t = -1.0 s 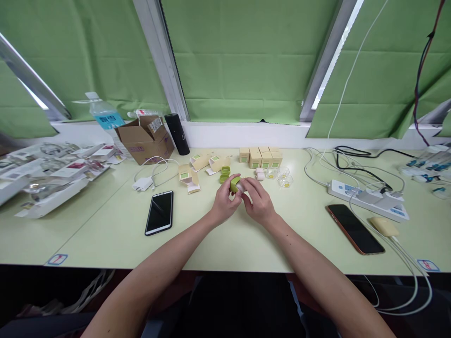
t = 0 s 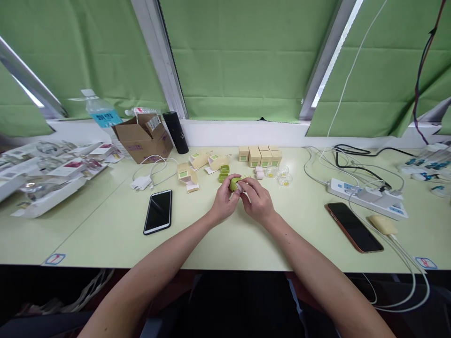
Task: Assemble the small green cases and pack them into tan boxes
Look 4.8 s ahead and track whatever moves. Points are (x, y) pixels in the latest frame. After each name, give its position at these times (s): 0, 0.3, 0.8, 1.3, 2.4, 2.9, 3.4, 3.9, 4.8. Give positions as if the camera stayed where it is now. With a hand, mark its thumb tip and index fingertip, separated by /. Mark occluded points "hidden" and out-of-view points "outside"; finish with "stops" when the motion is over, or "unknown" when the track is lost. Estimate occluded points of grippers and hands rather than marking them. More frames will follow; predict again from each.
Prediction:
green case with white insert: (235, 184) (235, 184) (237, 184) (236, 186) (236, 182) (229, 178) (229, 178) (229, 176) (225, 174)
clear plastic lid: (271, 173) (271, 173) (271, 173) (271, 173) (271, 173) (270, 174) (271, 174) (258, 181) (249, 181)
left hand: (242, 187)/(241, 177) (242, 189)/(239, 177) (246, 192)/(241, 177) (243, 186)/(243, 180) (238, 185)/(239, 177) (228, 178)/(230, 171) (229, 179)/(231, 171) (229, 178)/(230, 168) (226, 176)/(225, 165)
right hand: (243, 192)/(237, 181) (244, 191)/(237, 181) (245, 191)/(237, 182) (241, 191)/(238, 177) (240, 190)/(240, 177) (268, 182)/(264, 180) (273, 183)/(264, 179) (248, 183)/(255, 184) (247, 182)/(251, 174)

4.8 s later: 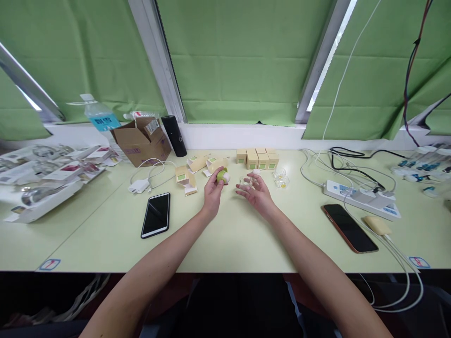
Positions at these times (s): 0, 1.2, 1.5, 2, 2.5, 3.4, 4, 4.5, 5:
green case with white insert: (223, 177) (235, 185) (236, 186) (241, 186) (243, 187) (242, 189) (239, 193) stops
clear plastic lid: (247, 183) (244, 186) (243, 187) (241, 189) (243, 190) (242, 192) hidden hidden hidden
small tan box: (216, 163) (216, 163) (216, 163) (216, 163) (216, 163) (216, 163) (219, 164) (225, 150) (249, 163)
left hand: (224, 178)/(223, 168) (238, 191)/(238, 177) (238, 192)/(239, 180) (237, 194)/(236, 177) (234, 192)/(234, 180) (231, 189)/(234, 184) (216, 176)/(216, 173) (222, 174)/(226, 163) (241, 193)/(249, 187)
right hand: (245, 184)/(248, 176) (238, 197)/(244, 178) (239, 198)/(244, 178) (237, 195)/(245, 177) (236, 193)/(243, 183) (238, 193)/(244, 188) (237, 199)/(243, 193) (246, 185)/(247, 175) (248, 183)/(249, 168)

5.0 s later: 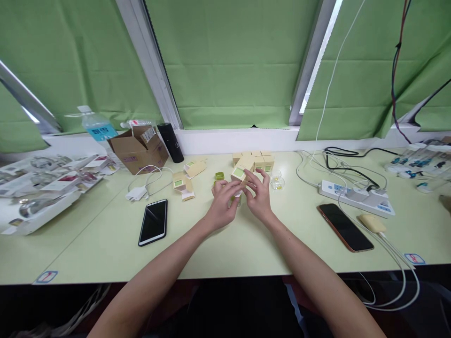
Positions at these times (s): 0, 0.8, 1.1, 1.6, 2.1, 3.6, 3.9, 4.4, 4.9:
small tan box: (242, 167) (238, 180) (235, 178) (235, 179) (237, 178) (234, 178) (234, 177) (230, 174) (220, 178)
left hand: (237, 196)/(245, 190) (233, 195)/(236, 181) (234, 193)/(234, 180) (234, 191)/(235, 180) (236, 203)/(234, 173) (234, 190)/(231, 181) (233, 188)/(230, 182) (232, 189)/(221, 175) (221, 185)/(212, 169)
right hand: (244, 187)/(244, 171) (243, 194)/(243, 183) (241, 194)/(240, 181) (239, 191)/(240, 180) (241, 188)/(243, 177) (235, 193)/(238, 181) (235, 192)/(238, 182) (233, 203)/(225, 186) (236, 203)/(235, 190)

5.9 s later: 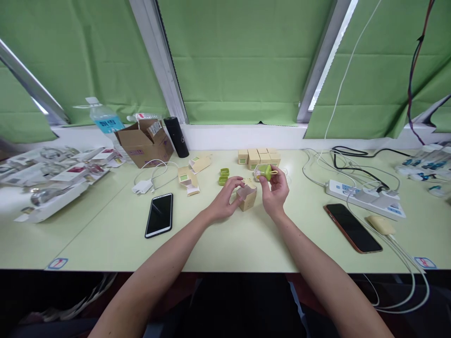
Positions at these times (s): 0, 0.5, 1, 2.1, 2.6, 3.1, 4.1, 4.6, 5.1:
green case with white insert: (264, 172) (260, 174) (247, 182) (240, 192) (242, 194) (243, 194) hidden hidden hidden
left hand: (243, 198)/(245, 188) (245, 197)/(247, 183) (243, 192)/(241, 183) (237, 197)/(241, 182) (238, 196)/(241, 182) (238, 189)/(236, 185) (235, 192)/(237, 189) (234, 194)/(237, 195) (233, 194)/(237, 196)
right hand: (261, 177)/(268, 167) (256, 182)/(265, 169) (244, 191)/(246, 178) (244, 189)/(241, 192) (254, 181)/(253, 178) (247, 187)/(250, 180) (246, 192)/(245, 192) (247, 194)/(246, 197) (247, 193)/(247, 200)

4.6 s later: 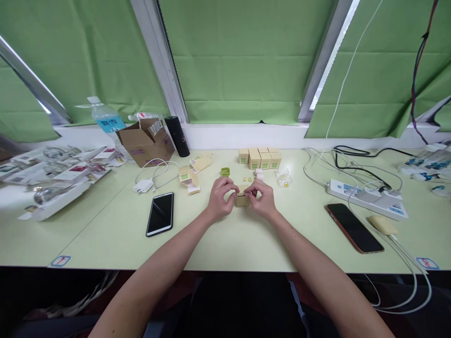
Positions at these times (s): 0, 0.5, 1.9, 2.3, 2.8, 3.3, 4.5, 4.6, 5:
small tan box: (242, 198) (242, 198) (243, 196) (237, 172) (244, 161) stops
left hand: (234, 193)/(238, 194) (234, 193)/(238, 196) (233, 199)/(243, 181) (232, 178)/(234, 165) (238, 164)/(242, 154) (240, 173)/(244, 168) (218, 183)/(218, 176) (221, 184)/(219, 177) (222, 184)/(219, 176)
right hand: (247, 194)/(247, 197) (247, 192)/(247, 199) (260, 178)/(258, 188) (262, 177)/(258, 185) (259, 179)/(256, 186) (256, 181)/(254, 189) (247, 197)/(245, 199) stops

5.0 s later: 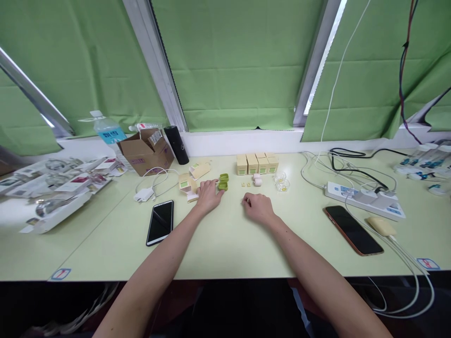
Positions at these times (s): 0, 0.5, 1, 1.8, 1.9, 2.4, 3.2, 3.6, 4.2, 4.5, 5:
green case shell: (223, 186) (224, 182) (230, 180) (233, 188) (233, 188) (232, 187) (238, 194) (239, 195) (236, 187) (240, 190) (240, 193)
tiny yellow-green part: (243, 185) (243, 185) (243, 186) (252, 191) (251, 191) (244, 191) hidden hidden hidden hidden hidden
left hand: (222, 190)/(219, 182) (223, 188)/(221, 179) (229, 187)/(227, 177) (236, 196)/(229, 184) (237, 196)/(229, 185) (229, 190)/(234, 182) (239, 195)/(244, 194) (240, 198)/(245, 193) (233, 189)/(238, 188) (242, 194)/(239, 186) (238, 189)/(235, 192)
right hand: (246, 203)/(245, 204) (248, 196)/(243, 193) (244, 196)/(241, 192) (251, 186)/(254, 185) (252, 184)/(253, 183) (246, 187)/(245, 185) (246, 193)/(238, 194) (245, 195)/(237, 198) (244, 195)/(240, 184) (240, 197)/(239, 183) (240, 198)/(240, 187)

